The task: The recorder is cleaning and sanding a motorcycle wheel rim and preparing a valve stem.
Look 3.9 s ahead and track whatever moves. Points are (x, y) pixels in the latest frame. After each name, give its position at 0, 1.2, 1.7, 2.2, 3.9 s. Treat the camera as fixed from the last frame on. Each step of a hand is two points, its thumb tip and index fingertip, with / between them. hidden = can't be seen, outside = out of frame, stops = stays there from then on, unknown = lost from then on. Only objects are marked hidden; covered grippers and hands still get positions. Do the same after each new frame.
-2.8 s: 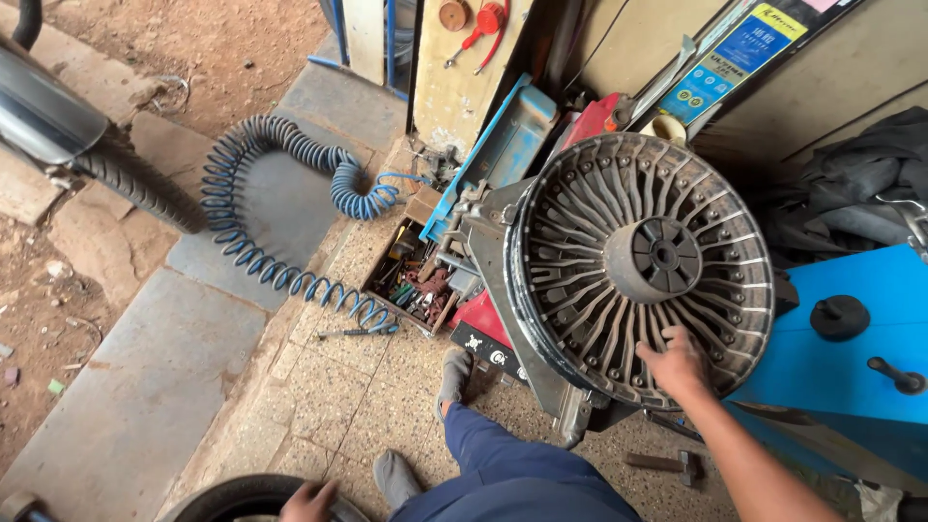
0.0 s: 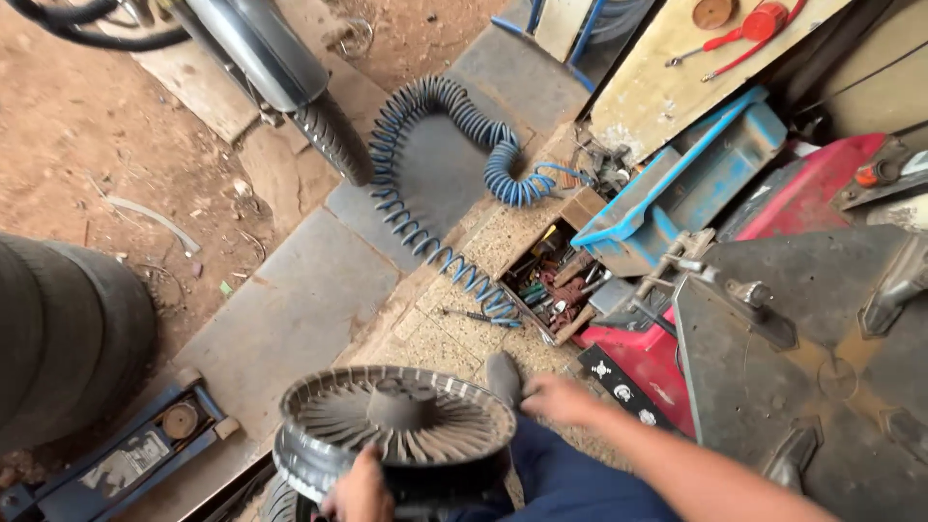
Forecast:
spoked motorcycle wheel rim: hidden (363, 437) (362, 452) (375, 454) (376, 470)
right hand: (529, 409)/(532, 403) (609, 330)/(613, 322) (533, 227)/(541, 222) (514, 227)/(521, 220) (568, 227)/(569, 223)

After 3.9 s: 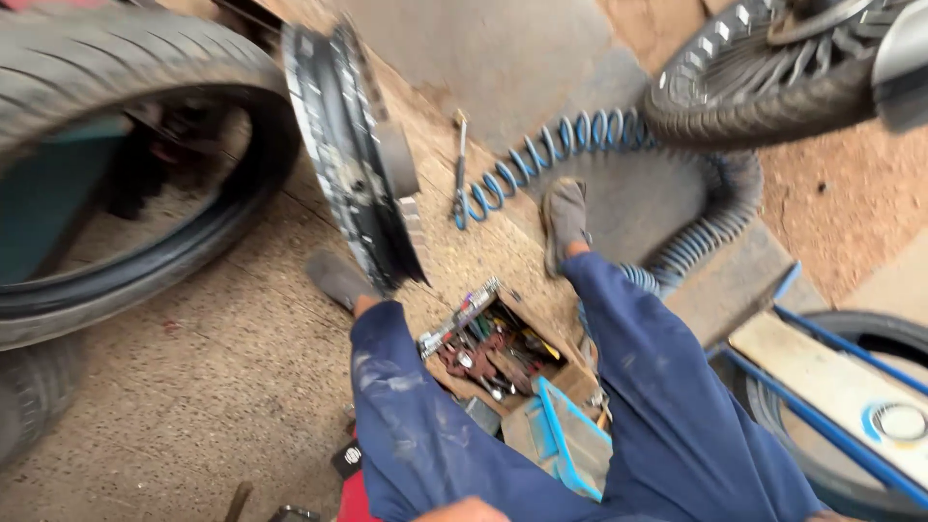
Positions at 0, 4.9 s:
right hand: (737, 431)/(735, 424) (553, 327)/(556, 300)

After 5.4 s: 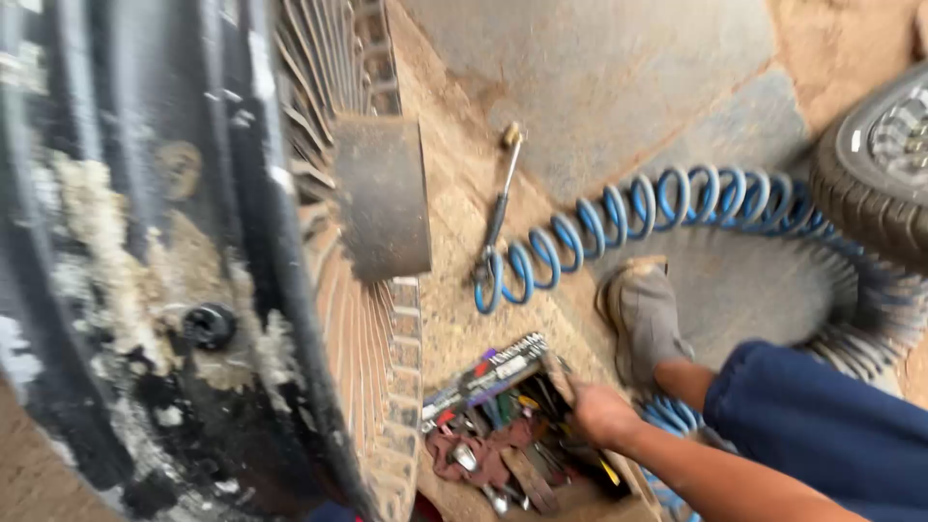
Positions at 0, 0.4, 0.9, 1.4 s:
wooden-handled wire brush: (560, 381) (569, 399) outside outside
right hand: (571, 417)/(572, 384) (584, 427)/(581, 401) outside outside

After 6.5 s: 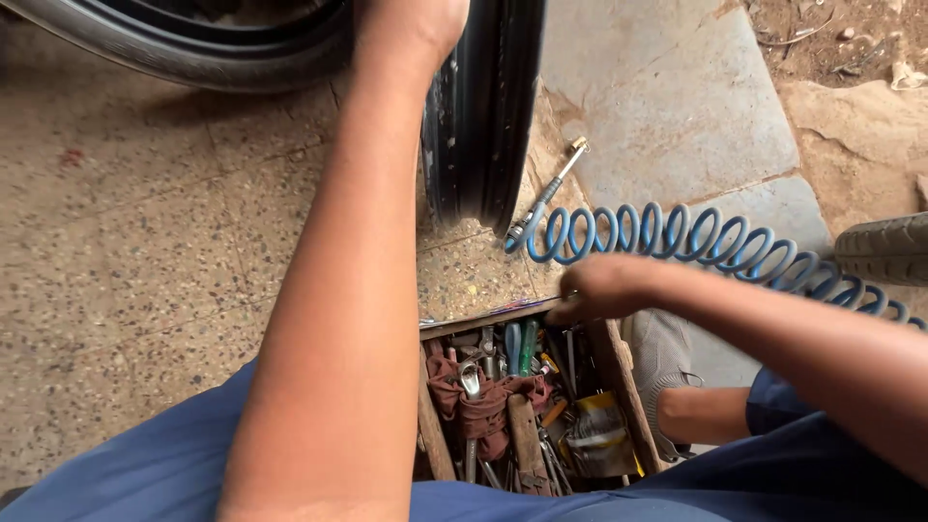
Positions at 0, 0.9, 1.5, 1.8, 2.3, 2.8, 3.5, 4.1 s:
spoked motorcycle wheel rim: hidden (460, 76) (473, 67) (466, 54) (476, 49) (481, 19) stops
small piece of sandpaper: hidden hidden hidden hidden hidden (692, 111) (738, 75) (720, 87)
right hand: (549, 321)/(575, 319) (449, 320)/(467, 324) (465, 303)/(494, 314) (454, 312)/(483, 310) (469, 308)/(504, 315) (754, 95)/(741, 103) (769, 108)/(761, 57) (751, 110)/(737, 89)

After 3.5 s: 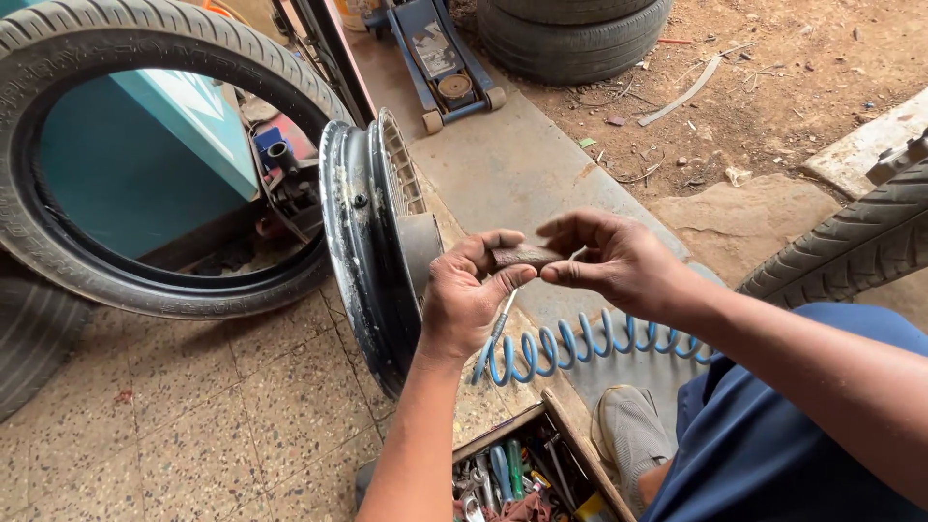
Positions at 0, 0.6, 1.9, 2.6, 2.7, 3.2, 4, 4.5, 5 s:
small piece of sandpaper: (525, 257) (527, 260) (526, 278) (532, 284) (532, 286) (528, 288) (525, 285) (531, 287) (520, 277)
left hand: (531, 270)/(520, 238) (529, 269)/(527, 250) (523, 276)/(523, 270) (530, 288)/(536, 269) (531, 289)/(530, 265) (530, 283)/(525, 272) (527, 283)/(525, 267) (532, 285)/(527, 268) (530, 279)/(525, 254)
right hand: (550, 271)/(542, 239) (551, 270)/(543, 257) (543, 296)/(538, 266) (542, 274)/(539, 276) (544, 274)/(538, 271) (541, 288)/(535, 281) (542, 290)/(533, 277) (543, 267)/(536, 274) (540, 284)/(537, 270)

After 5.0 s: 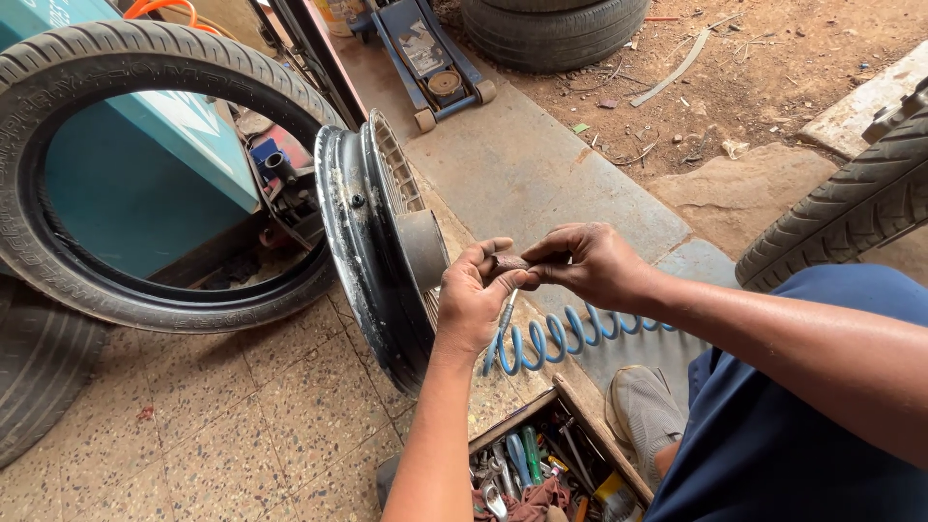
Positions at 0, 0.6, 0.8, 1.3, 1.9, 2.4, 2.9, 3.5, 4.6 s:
left hand: (520, 270)/(513, 245) (528, 267)/(525, 253) (527, 268)/(529, 252) (526, 270)/(527, 262) (517, 268)/(490, 236) (518, 267)/(503, 245) (503, 266)/(489, 245) (525, 265)/(523, 254) (522, 264)/(515, 241)
right hand: (530, 274)/(527, 260) (528, 272)/(534, 264) (532, 271)/(535, 264) (529, 277)/(531, 269) (540, 269)/(557, 262) (546, 279)/(529, 225) (545, 274)/(528, 213) (534, 272)/(527, 262) (535, 262)/(527, 255)

